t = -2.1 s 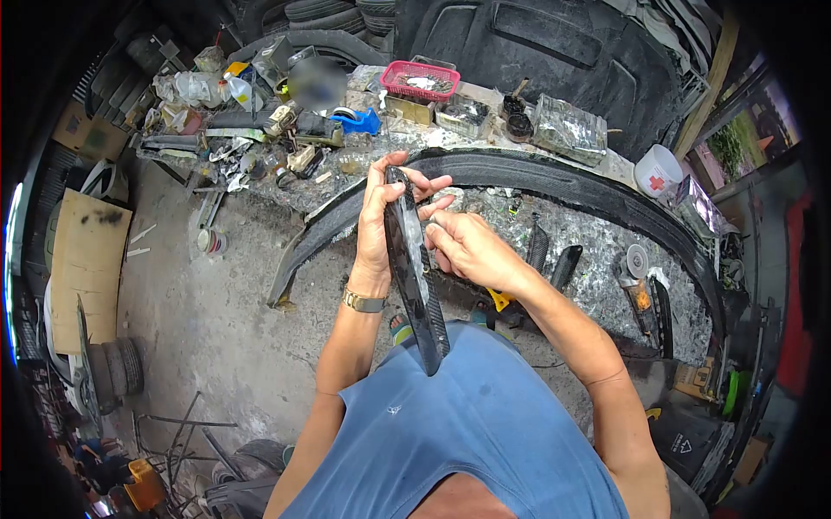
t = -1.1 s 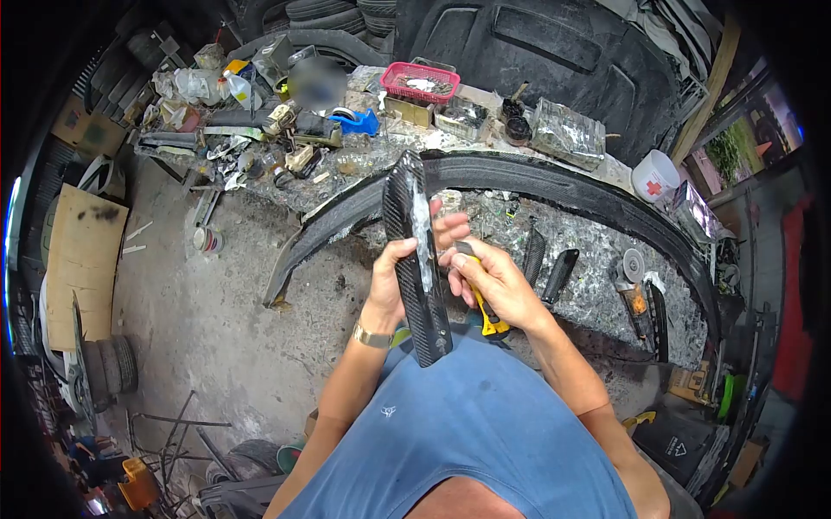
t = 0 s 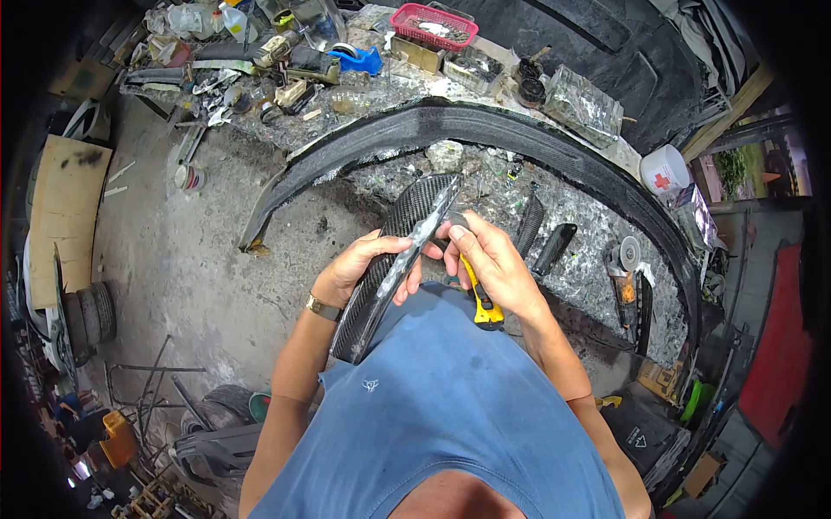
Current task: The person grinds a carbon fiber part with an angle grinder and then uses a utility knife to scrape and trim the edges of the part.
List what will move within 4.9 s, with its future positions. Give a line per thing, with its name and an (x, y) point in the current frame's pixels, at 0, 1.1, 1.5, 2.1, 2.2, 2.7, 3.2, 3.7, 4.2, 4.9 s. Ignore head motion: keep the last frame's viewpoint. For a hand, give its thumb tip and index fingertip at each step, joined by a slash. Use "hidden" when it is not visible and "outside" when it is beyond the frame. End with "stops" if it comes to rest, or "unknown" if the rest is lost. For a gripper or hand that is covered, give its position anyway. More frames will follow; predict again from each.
small carbon fiber trim piece: (392, 266) (398, 259) (434, 258) (460, 249) (460, 248) stops
yellow utility knife: (476, 285) (494, 279) (495, 278) (497, 260) (497, 260) (496, 260) (494, 268) (491, 276) (498, 270) (494, 269)
left hand: (407, 231)/(434, 251) (414, 243)/(421, 254) (445, 251)/(442, 258) (471, 235)/(467, 239) stops
right hand: (456, 223)/(442, 235) (480, 247)/(485, 255) (486, 257)/(485, 256) (492, 237)/(493, 241) (490, 238)/(491, 242) (490, 234)/(492, 239) (487, 236)/(490, 243) stops

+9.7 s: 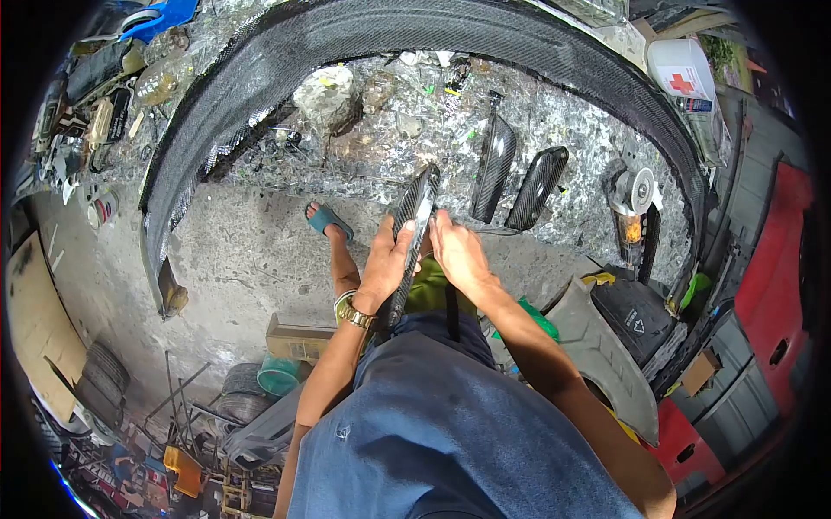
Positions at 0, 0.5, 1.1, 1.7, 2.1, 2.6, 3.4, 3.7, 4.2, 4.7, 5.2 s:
small carbon fiber trim piece: (412, 244) (409, 244) (409, 244) (405, 277) (401, 346) (371, 424) (357, 439) (361, 456) (344, 438) (292, 423) (248, 447)
yellow utility knife: (456, 267) (455, 269) (474, 287) (505, 315) (512, 408) (505, 444) (488, 482) hidden hidden hidden hidden
left hand: (412, 219)/(406, 223) (410, 219)/(408, 224) (412, 220)/(404, 217) (428, 289)/(404, 259) (425, 368)/(390, 331) (404, 429)/(371, 412) (390, 444)/(356, 434) (395, 458)/(358, 452) (381, 440)/(339, 427) (326, 423)/(279, 387) (283, 461)/(250, 425)
right hand: (432, 220)/(439, 225) (433, 215)/(429, 231) (431, 223)/(439, 226) (454, 258)/(457, 283) (449, 362)/(451, 375) (439, 433)/(442, 413) (416, 491)/(424, 463) (404, 475)/(438, 430) (388, 445)/(421, 415) (360, 431)/(395, 419) (385, 341)/(411, 334)

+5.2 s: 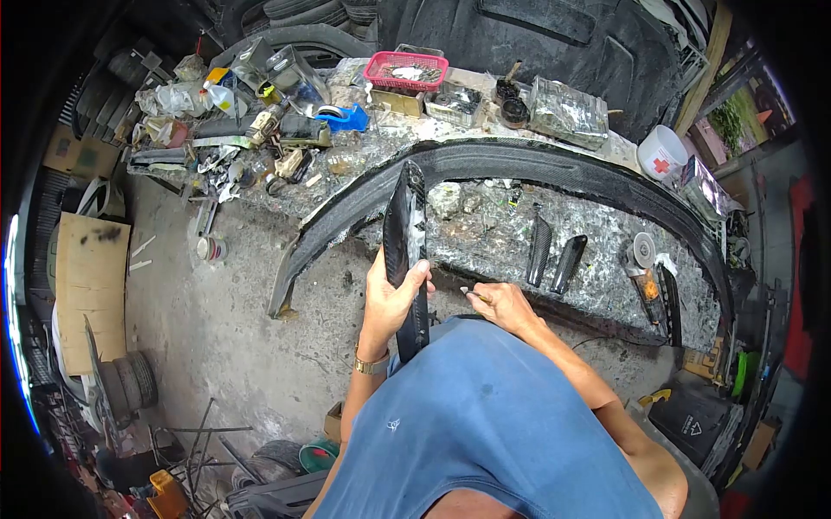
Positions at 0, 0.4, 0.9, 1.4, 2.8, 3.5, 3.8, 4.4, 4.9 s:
small carbon fiber trim piece: (408, 257) (409, 263) (402, 278) (408, 291) (408, 293) (410, 300) (411, 300) (422, 297) (427, 296)
yellow utility knife: hidden (501, 298) (494, 312) (486, 317) (488, 310) (472, 330) (474, 330) (480, 333) (481, 331)
left hand: (425, 260)/(418, 244) (422, 262)/(419, 250) (418, 263)/(413, 256) (420, 288)/(409, 251) (415, 298)/(407, 266) (425, 308)/(420, 283) (428, 308)/(421, 285) (435, 306)/(429, 297) (435, 308)/(425, 294)
right hand: (470, 295)/(485, 297) (477, 266)/(482, 262) (468, 272)/(469, 281) (454, 284)/(443, 288) (465, 285)/(469, 286) (435, 305)/(444, 321) (436, 305)/(443, 321) (441, 306)/(448, 321) (442, 309)/(453, 316)

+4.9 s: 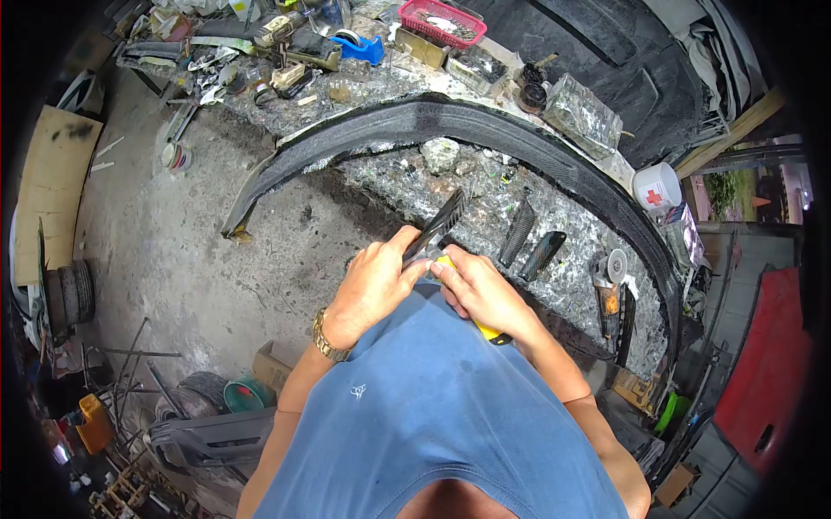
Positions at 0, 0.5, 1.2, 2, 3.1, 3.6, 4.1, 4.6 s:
small carbon fiber trim piece: (418, 244) (409, 259) (415, 264) (406, 254) (402, 250) (400, 237) (402, 238) (407, 242)
left hand: (424, 258)/(415, 241) (423, 279)/(403, 267) (422, 278)/(399, 269) (422, 269)/(400, 261) (421, 263)/(402, 253) (419, 246)/(411, 231) (420, 248)/(417, 233) (423, 253)/(416, 246)
right hand: (434, 262)/(440, 272) (434, 275)/(435, 296) (431, 279)/(442, 280) (436, 267)/(435, 284) (452, 278)/(457, 268) (444, 245)/(435, 263) (432, 243)/(431, 270) (436, 250)/(437, 276)

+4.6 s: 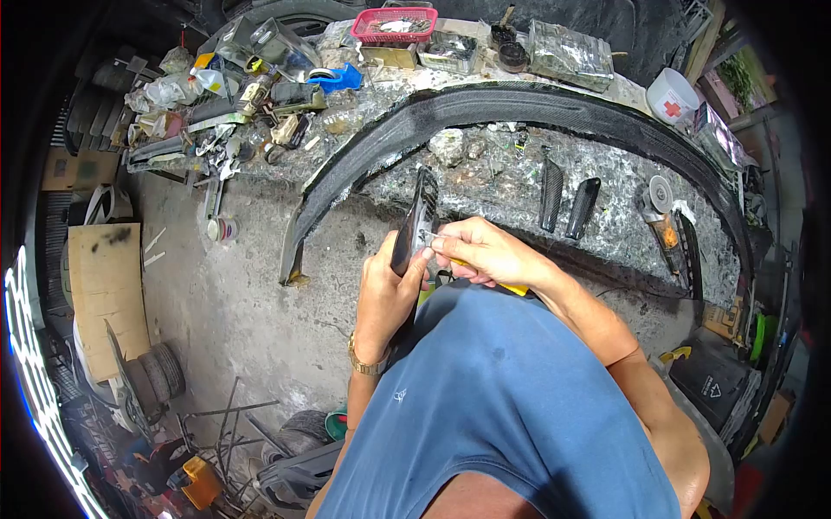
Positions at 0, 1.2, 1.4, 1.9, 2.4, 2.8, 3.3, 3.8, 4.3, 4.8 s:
small carbon fiber trim piece: (412, 243) (412, 247) (413, 249) (424, 242) (433, 243) (416, 250) (434, 222) (474, 212) (487, 222) (457, 210)
yellow utility knife: (484, 272) (486, 276) (488, 271) (516, 258) (507, 253) (501, 226) (490, 236) (529, 211) (547, 212) (525, 194)
left hand: (429, 247)/(422, 243) (430, 255)/(421, 247) (434, 254)/(423, 249) (433, 248)/(418, 246) (450, 255)/(433, 254) (437, 252)/(426, 245) (447, 231)/(431, 217) (493, 218)/(476, 208) (506, 203)/(492, 201) (480, 200)/(459, 175)
right hand: (438, 242)/(450, 264) (436, 248)/(454, 272) (437, 244)/(453, 269) (452, 245)/(464, 243) (458, 242)/(466, 254) (469, 218)/(483, 221) (447, 210)/(459, 215) (495, 200)/(505, 197) (531, 199)/(521, 200) (502, 185)/(511, 186)

